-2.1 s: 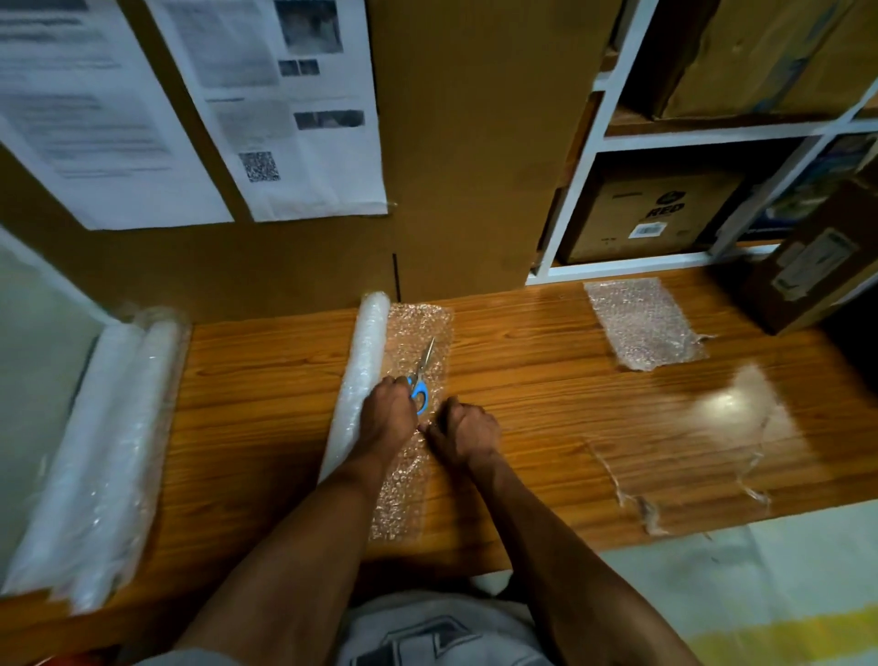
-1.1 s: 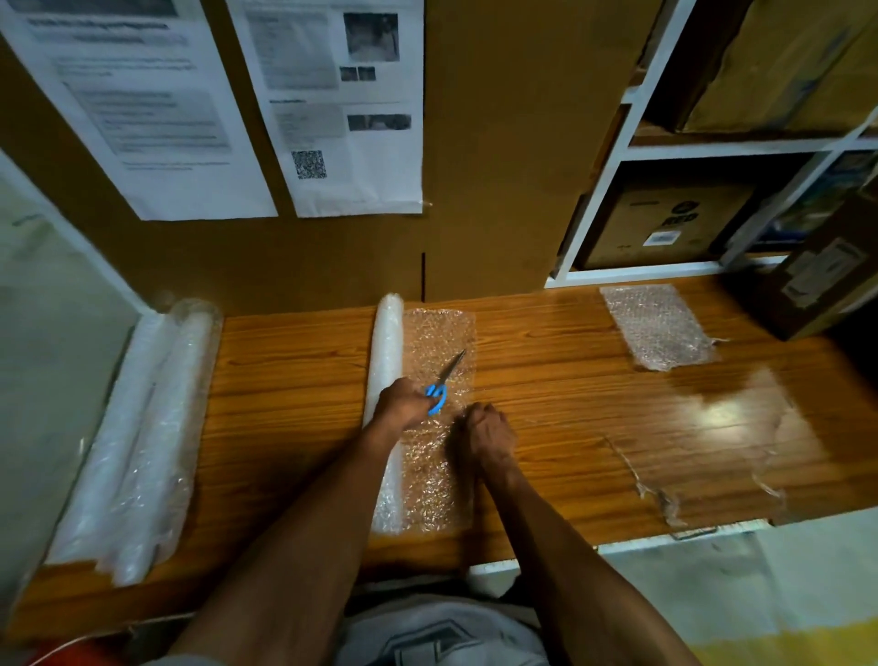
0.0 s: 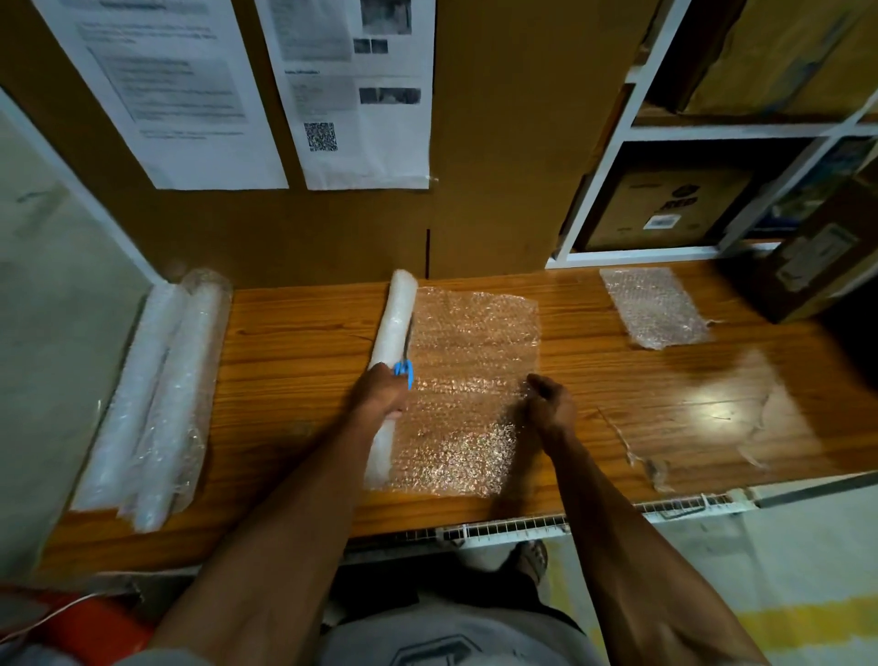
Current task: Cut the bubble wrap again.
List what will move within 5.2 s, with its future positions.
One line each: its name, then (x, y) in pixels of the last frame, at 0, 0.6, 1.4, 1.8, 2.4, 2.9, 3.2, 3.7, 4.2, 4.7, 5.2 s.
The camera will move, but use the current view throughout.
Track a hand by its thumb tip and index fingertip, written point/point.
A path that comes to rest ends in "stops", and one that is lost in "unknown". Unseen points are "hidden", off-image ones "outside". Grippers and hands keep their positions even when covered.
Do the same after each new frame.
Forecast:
blue-handled scissors: (405, 363) (432, 371) (449, 487) (453, 529) (430, 538) (447, 539) (450, 535) (448, 521) (457, 514) (456, 499) (461, 495)
left hand: (403, 381)/(399, 384) (435, 394)/(434, 396) (464, 517)/(460, 503) (459, 562)/(460, 564) (440, 555)/(441, 565) (453, 552)/(460, 558) (456, 540)/(465, 550) (456, 548)/(454, 548) (464, 526)/(468, 535) (462, 522)/(464, 523) (475, 508)/(470, 512)
right hand: (529, 399)/(526, 384) (484, 425)/(490, 402) (488, 478)/(482, 470) (483, 476)/(485, 463) (471, 509)/(470, 484) (476, 502)/(473, 482) (479, 503)/(480, 489) (482, 505)/(478, 486) (482, 505)/(477, 483) (483, 507)/(475, 478) (483, 498)/(475, 474)

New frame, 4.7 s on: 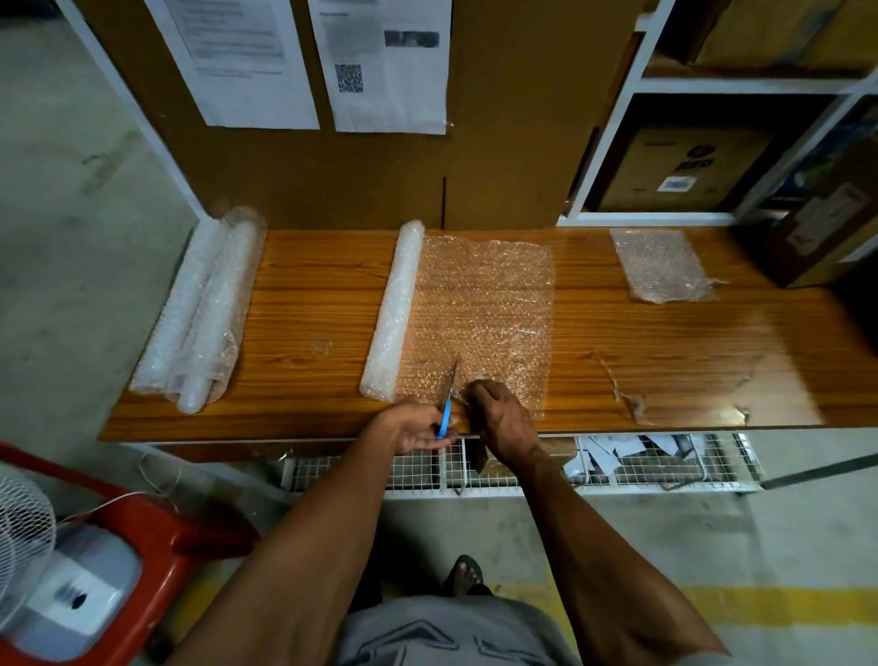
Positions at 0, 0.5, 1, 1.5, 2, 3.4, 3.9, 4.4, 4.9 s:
blue-handled scissors: (447, 405) (452, 401) (450, 392) (454, 390) (454, 375) (468, 360) (468, 349) (474, 341) (470, 331)
left hand: (451, 425)/(453, 426) (462, 412)/(459, 417) (453, 409)/(457, 412) (461, 401)/(461, 406) (463, 392)/(459, 390) (478, 363)/(476, 373) (475, 356)/(479, 359) (485, 342)/(485, 353) (472, 344)/(478, 341)
right hand: (473, 420)/(468, 395) (474, 412)/(469, 392) (475, 391)/(475, 386) (473, 371)/(487, 342) (475, 374)/(487, 345) (484, 365)/(494, 334) stops

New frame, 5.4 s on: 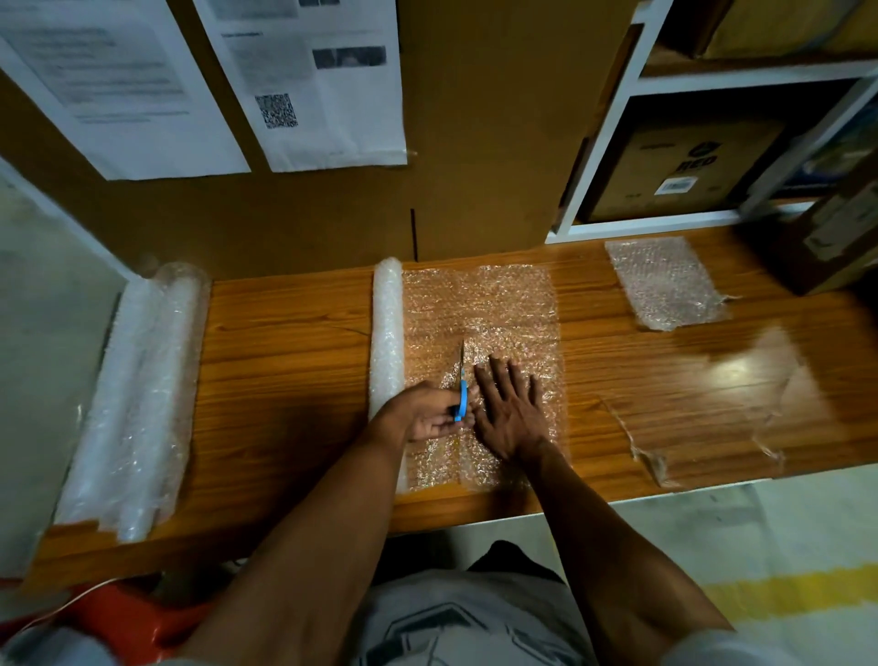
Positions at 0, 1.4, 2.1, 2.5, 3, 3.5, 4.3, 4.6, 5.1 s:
blue-handled scissors: (464, 387) (508, 323) (501, 304) (501, 278) (502, 271) (503, 251) (506, 236) (505, 228) (499, 225)
left hand: (475, 396)/(468, 403) (477, 356)/(479, 363) (477, 349)/(476, 358) (479, 335)/(479, 344) (482, 331)/(482, 341) (480, 312)/(481, 326) (481, 311)/(487, 312) (488, 292)/(484, 315) (479, 294)/(481, 301)
right hand: (476, 403)/(482, 365) (493, 389)/(498, 346) (494, 356)/(501, 322) (493, 357)/(500, 323) (494, 340)/(498, 309) (494, 341)/(500, 309) (491, 335)/(502, 313) (492, 331)/(502, 301) (492, 332)/(501, 300)

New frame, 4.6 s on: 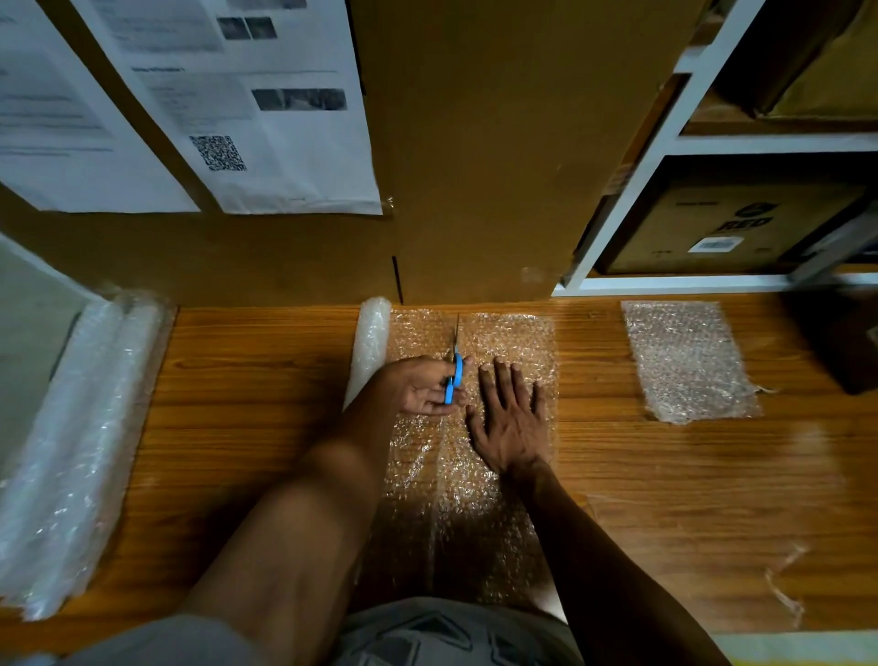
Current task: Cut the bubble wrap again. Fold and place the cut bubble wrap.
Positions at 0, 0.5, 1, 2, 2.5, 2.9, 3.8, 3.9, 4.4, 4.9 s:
blue-handled scissors: (457, 364) (451, 358) (439, 357) (419, 419) stops
left hand: (471, 364)/(465, 385) (461, 362)/(464, 367) (434, 377)/(443, 377) (401, 420)/(401, 413) (467, 449)/(456, 428) (460, 445)/(451, 435) (479, 419)/(486, 380) (479, 418)/(495, 382) (481, 412)/(488, 407) (462, 406)/(479, 384)
right hand: (471, 406)/(489, 368) (472, 407)/(488, 366) (494, 414)/(514, 375) (512, 475)/(531, 436) (558, 474)/(586, 449) (580, 456)/(603, 436) (588, 437)/(611, 416) (586, 437)/(608, 416) (574, 452)/(579, 447) (582, 430)/(591, 410)

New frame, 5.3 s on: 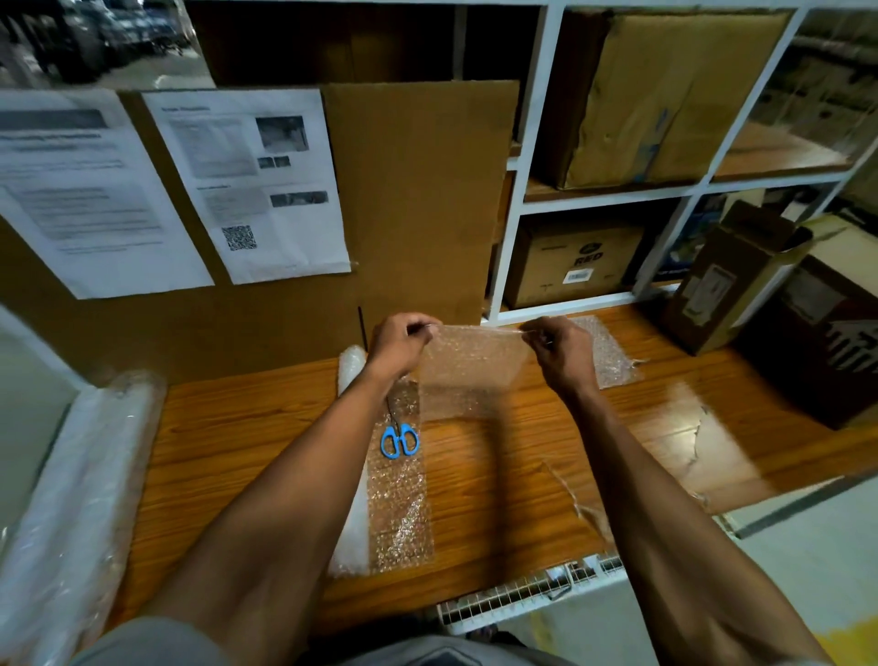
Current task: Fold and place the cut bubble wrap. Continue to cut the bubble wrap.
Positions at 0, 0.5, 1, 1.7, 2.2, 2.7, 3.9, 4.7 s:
cut bubble wrap sheet: (469, 368) (483, 338) (543, 370) (604, 355) (586, 358) stops
left hand: (434, 328)/(441, 326) (437, 297)/(441, 303) (493, 308)/(497, 311) (563, 322)/(562, 324) (543, 319)/(542, 322) (536, 320)/(532, 320) (552, 364)/(552, 361) (443, 412)/(451, 408)
right hand: (527, 334)/(523, 327) (544, 295)/(540, 307) (584, 300)/(586, 312) (632, 316)/(638, 320) (608, 299)/(608, 313) (602, 305)/(603, 308) (632, 347)/(633, 348) (502, 404)/(503, 400)

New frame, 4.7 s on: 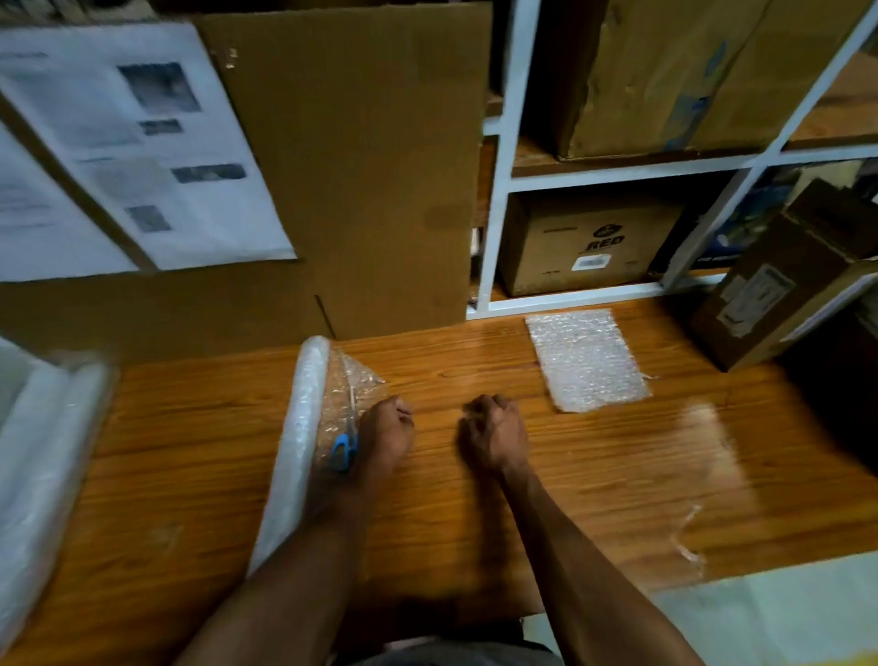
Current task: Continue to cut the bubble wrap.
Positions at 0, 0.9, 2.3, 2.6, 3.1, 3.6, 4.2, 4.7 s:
blue-handled scissors: (347, 434) (344, 439) (364, 464) (366, 479) (345, 479) (294, 474) (272, 481) (316, 528)
bubble wrap roll: (292, 460) (292, 460) (290, 469) (289, 474) (306, 472) (291, 483) (260, 475) (249, 495)
left hand: (401, 424)/(411, 421) (339, 458)/(320, 446) (349, 497)/(354, 495) (348, 517)/(357, 513) (343, 521)/(344, 518) (297, 516)/(294, 502) (277, 521)/(272, 523) (318, 581)/(315, 574)
right hand: (469, 423)/(472, 415) (366, 466)/(364, 440) (390, 488)/(405, 492) (401, 497)/(406, 503) (424, 517)/(431, 529) (479, 503)/(483, 512) (460, 509)/(478, 495) (352, 593)/(410, 527)

